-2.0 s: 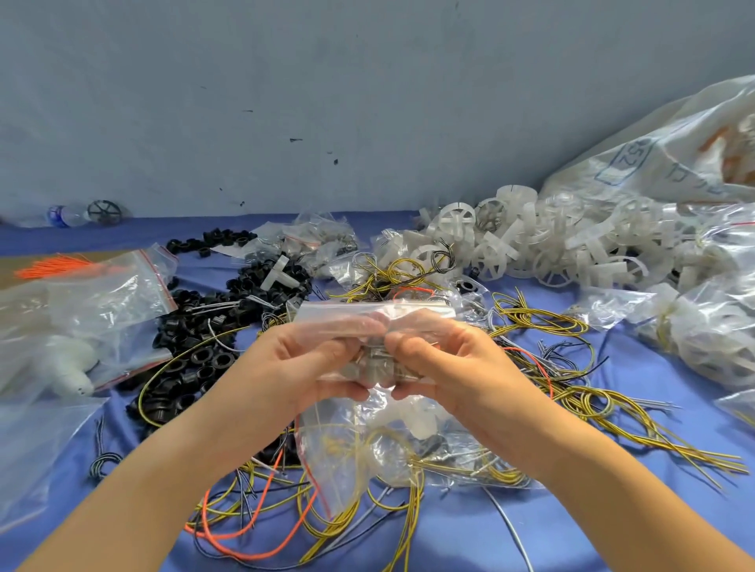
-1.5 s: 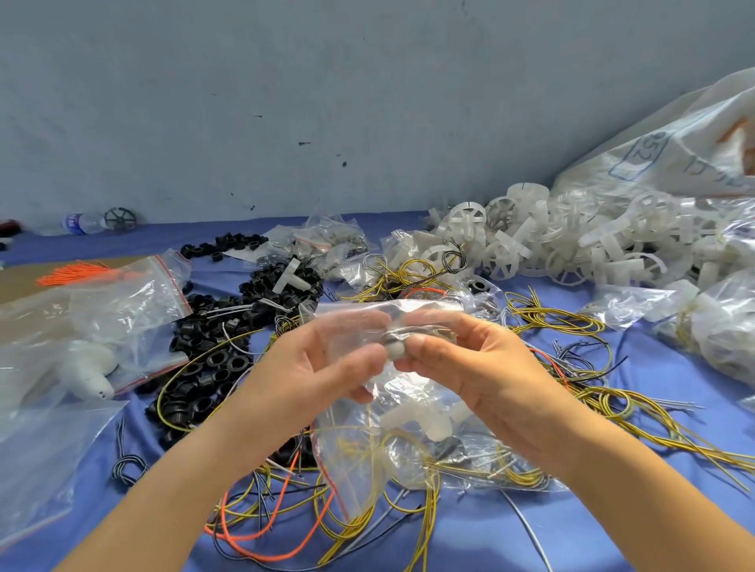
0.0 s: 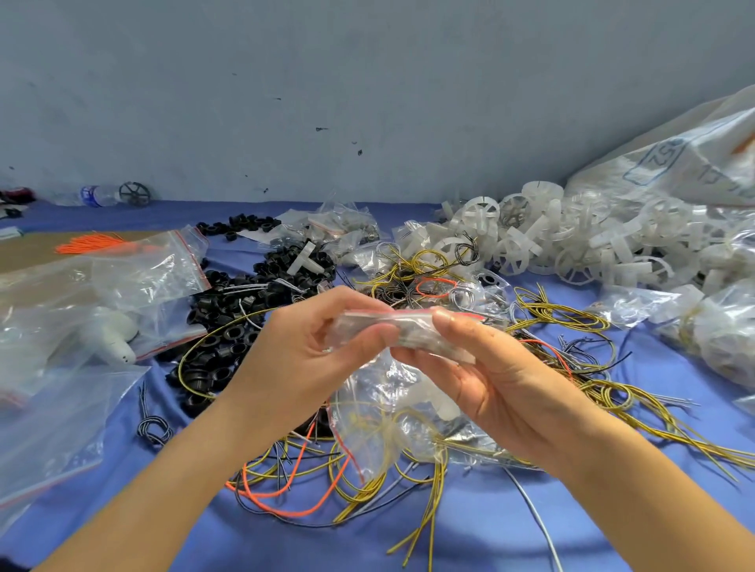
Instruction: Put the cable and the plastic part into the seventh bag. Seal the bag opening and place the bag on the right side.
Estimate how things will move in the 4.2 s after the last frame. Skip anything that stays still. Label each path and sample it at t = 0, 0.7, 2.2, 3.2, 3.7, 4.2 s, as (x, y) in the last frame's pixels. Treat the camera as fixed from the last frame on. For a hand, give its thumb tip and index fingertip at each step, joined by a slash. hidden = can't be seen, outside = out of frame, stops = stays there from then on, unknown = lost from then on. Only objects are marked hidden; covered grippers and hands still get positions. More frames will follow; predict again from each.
small clear zip bag with cable: (401, 333) (274, 382) (397, 424) (406, 311) (401, 361) (409, 354)
large clear zip bag with white plastic wheel: (413, 419) (413, 419) (418, 428) (465, 267) (430, 337) (431, 357)
left hand: (392, 331)/(395, 316) (260, 377)/(275, 369) (341, 423)/(375, 414) (390, 159)/(399, 160) (349, 234)/(353, 198) (452, 243)/(452, 223)
right hand: (431, 317)/(392, 317) (395, 368)/(347, 348) (365, 330)/(341, 318) (608, 152)/(586, 158) (519, 222)/(498, 222) (468, 255)/(451, 243)

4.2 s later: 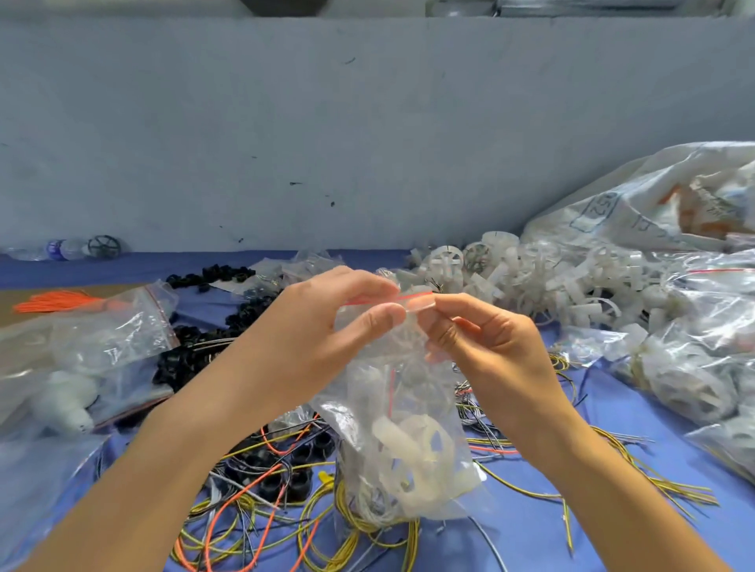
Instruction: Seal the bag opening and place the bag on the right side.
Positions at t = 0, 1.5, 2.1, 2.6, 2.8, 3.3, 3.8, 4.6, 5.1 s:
small clear zip bag with cable: (370, 415) (364, 427) (371, 424) (376, 441) (380, 434) (388, 435) (393, 427) (363, 398) (517, 370)
large clear zip bag with white plastic wheel: (395, 413) (400, 412) (404, 410) (404, 449) (410, 450) (417, 450) (418, 441) (394, 390) (553, 372)
left hand: (404, 309)/(407, 287) (382, 319)/(381, 321) (332, 319)/(336, 328) (372, 329)/(378, 322) (382, 325)/(392, 322) (393, 324)/(413, 312) (369, 297)/(382, 314) (294, 247)/(309, 262) (442, 163)/(461, 180)
right hand: (421, 318)/(405, 308) (421, 313)/(412, 330) (453, 296)/(425, 303) (362, 344)/(370, 333) (380, 335)/(385, 345) (393, 323)/(399, 354) (404, 321)/(406, 337) (491, 309)/(473, 312) (692, 270)/(676, 282)

